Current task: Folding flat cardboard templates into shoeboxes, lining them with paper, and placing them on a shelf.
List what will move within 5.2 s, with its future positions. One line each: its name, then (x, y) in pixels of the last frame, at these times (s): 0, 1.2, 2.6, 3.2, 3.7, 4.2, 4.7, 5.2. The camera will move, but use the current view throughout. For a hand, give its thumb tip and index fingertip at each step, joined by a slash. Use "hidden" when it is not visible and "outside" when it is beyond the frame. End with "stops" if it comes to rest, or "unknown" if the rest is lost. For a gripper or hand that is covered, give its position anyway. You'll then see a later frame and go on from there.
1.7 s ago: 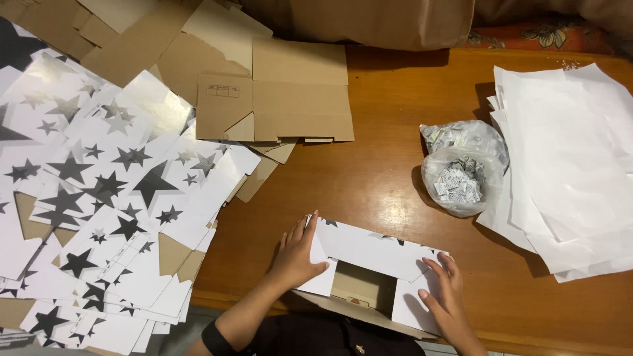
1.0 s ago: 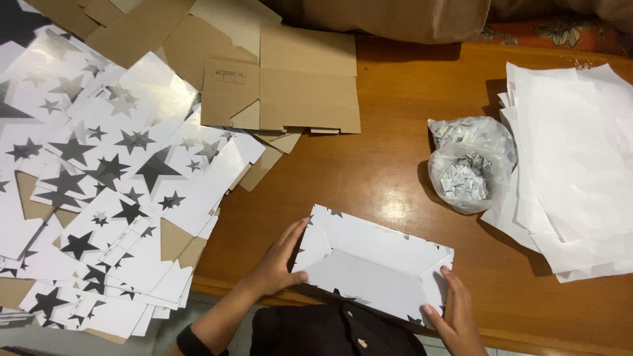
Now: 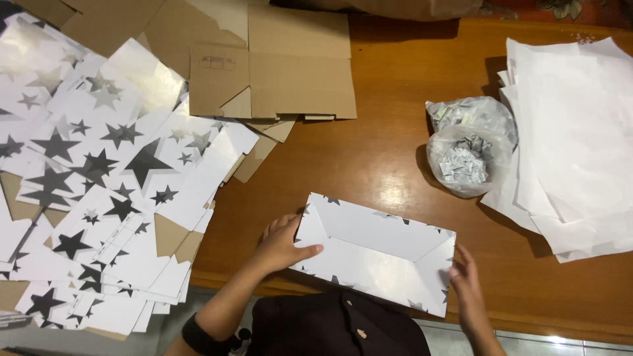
star-patterned shoebox: (376, 255) (377, 219) (354, 205) (339, 244) (346, 253) (344, 254) (350, 247) (365, 242)
left hand: (321, 250)/(306, 213) (307, 239)/(305, 205) (329, 258)/(304, 200) (263, 186)/(260, 175) (321, 268)/(324, 253) (326, 300)/(319, 259) (331, 292)/(324, 250) (339, 286)/(339, 247)
right hand: (448, 270)/(459, 248) (438, 282)/(454, 253) (368, 289)/(354, 269) (430, 272)/(426, 250) (378, 283)/(376, 274) (362, 294)/(361, 256) (349, 288)/(348, 251) (366, 284)/(354, 255)

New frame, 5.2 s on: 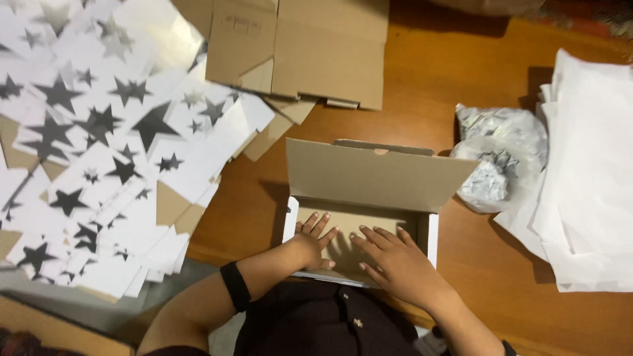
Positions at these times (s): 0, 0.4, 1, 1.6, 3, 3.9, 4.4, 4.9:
star-patterned shoebox: (364, 225) (374, 240) (364, 243) (397, 244) (450, 248) stops
white lining paper sheet: (597, 153) (597, 153) (632, 214) outside (462, 284) (483, 284) (455, 263) (446, 290)
left hand: (333, 266)/(337, 227) (352, 255)/(356, 233) (304, 257)/(308, 239) (330, 253)/(343, 235) (324, 209)/(328, 209) (364, 210)/(357, 169) (373, 196)/(368, 158) (396, 267)/(408, 252)
right hand: (364, 268)/(356, 238) (490, 249)/(493, 237) (535, 271)/(536, 269) (528, 296)/(535, 287) (464, 284)/(455, 277) (477, 262)/(510, 235) (461, 246)/(484, 227) (452, 251)/(468, 234)

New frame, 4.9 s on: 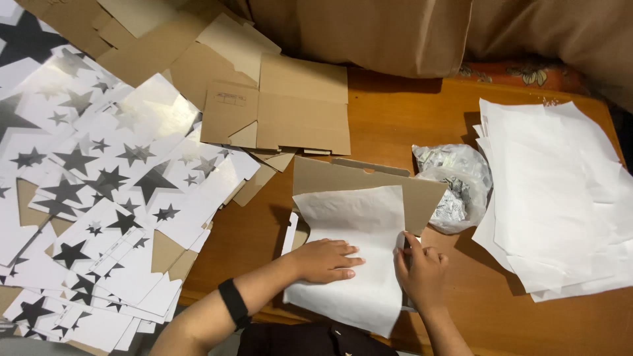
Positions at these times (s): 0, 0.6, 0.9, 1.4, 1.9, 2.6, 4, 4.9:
small silica gel packet: hidden hidden hidden hidden (444, 216) (365, 261) hidden hidden
left hand: (352, 275)/(362, 262) (350, 268)/(352, 256) (325, 273)/(324, 265) (310, 298)/(312, 279) (310, 301)/(310, 276) (315, 283)/(312, 279) (318, 263)/(325, 247) (334, 274)/(335, 267)
right hand: (397, 253)/(405, 235) (401, 253)/(402, 245) (429, 237)/(431, 232) (422, 224)/(422, 213) (433, 214)/(434, 213) (366, 262)/(370, 252) (387, 278)/(384, 258) (368, 285)/(372, 244)

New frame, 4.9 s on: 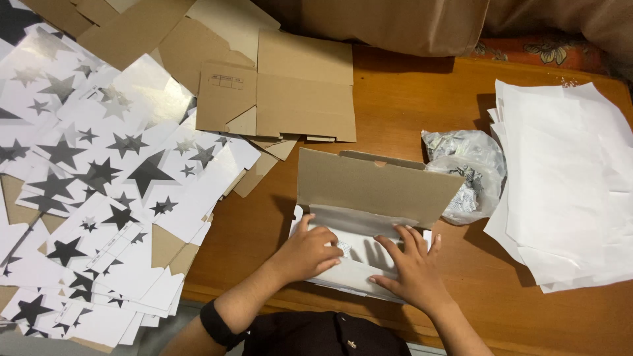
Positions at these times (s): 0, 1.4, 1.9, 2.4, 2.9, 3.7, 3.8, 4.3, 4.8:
star-patterned shoebox: (366, 229) (365, 224) (359, 225) (360, 227) (357, 223) (362, 218) (364, 215) (363, 216) (361, 230)
white lining paper sheet: (360, 247) (355, 253) (348, 252) (349, 256) (351, 246) stops
left hand: (338, 265)/(339, 257) (314, 259)/(314, 259) (319, 262)/(317, 260) (325, 256)/(325, 248) (325, 263)/(318, 218) (322, 242)/(314, 208) (326, 241)/(312, 206) (326, 243)/(310, 217) (323, 240)/(305, 235)
right hand: (372, 277)/(378, 235) (389, 280)/(393, 234) (388, 272)/(377, 240) (386, 267)/(385, 246) (394, 254)/(407, 224) (400, 248)/(412, 222) (403, 244)/(423, 218) (426, 186)/(463, 151) (415, 194)/(420, 178)

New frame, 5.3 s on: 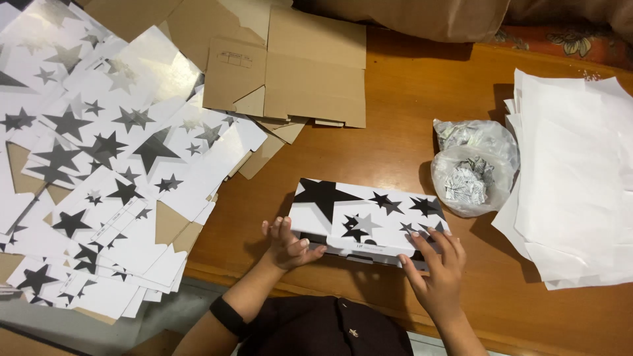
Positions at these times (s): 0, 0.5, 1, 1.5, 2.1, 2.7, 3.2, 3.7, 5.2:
star-patterned shoebox: (368, 220) (370, 209) (372, 209) (368, 209) (364, 209) (362, 207) stops
left hand: (325, 247)/(311, 235) (332, 248)/(322, 230) (335, 243)/(323, 229) (331, 242)/(334, 226) (326, 241)/(331, 228) (324, 240)/(328, 224) (326, 241)/(332, 224) (348, 249)/(339, 219) (354, 243)/(354, 215)
right hand: (402, 256)/(413, 238) (399, 255)/(404, 240) (377, 258)/(381, 248) (377, 257)/(376, 251) (391, 247)/(392, 239) (379, 249)/(380, 240) (369, 252)/(368, 243) (366, 251)/(366, 241) (372, 243)/(371, 233)

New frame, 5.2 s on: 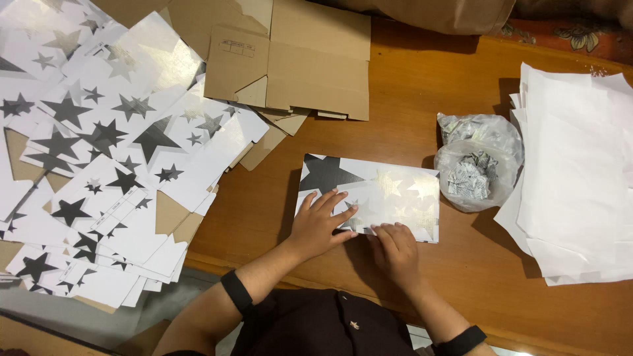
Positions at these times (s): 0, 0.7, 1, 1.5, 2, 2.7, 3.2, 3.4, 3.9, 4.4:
star-patterned shoebox: (368, 198) (367, 195) (362, 215) (347, 198) (344, 191) (301, 183) (116, 270) outside outside hidden
left hand: (354, 236)/(355, 208) (353, 233)/(354, 206) (344, 247)/(351, 221) (297, 206)/(294, 185) (328, 255)/(310, 210) (280, 255)/(247, 212) outside outside unknown
right hand: (373, 237)/(372, 227) (374, 232)/(374, 219) (404, 221)/(409, 201) (384, 255)/(389, 216) (362, 258)/(371, 212) (333, 247)/(356, 209) (248, 325)/(259, 256) outside/(198, 280) (129, 260)/(74, 244) outside

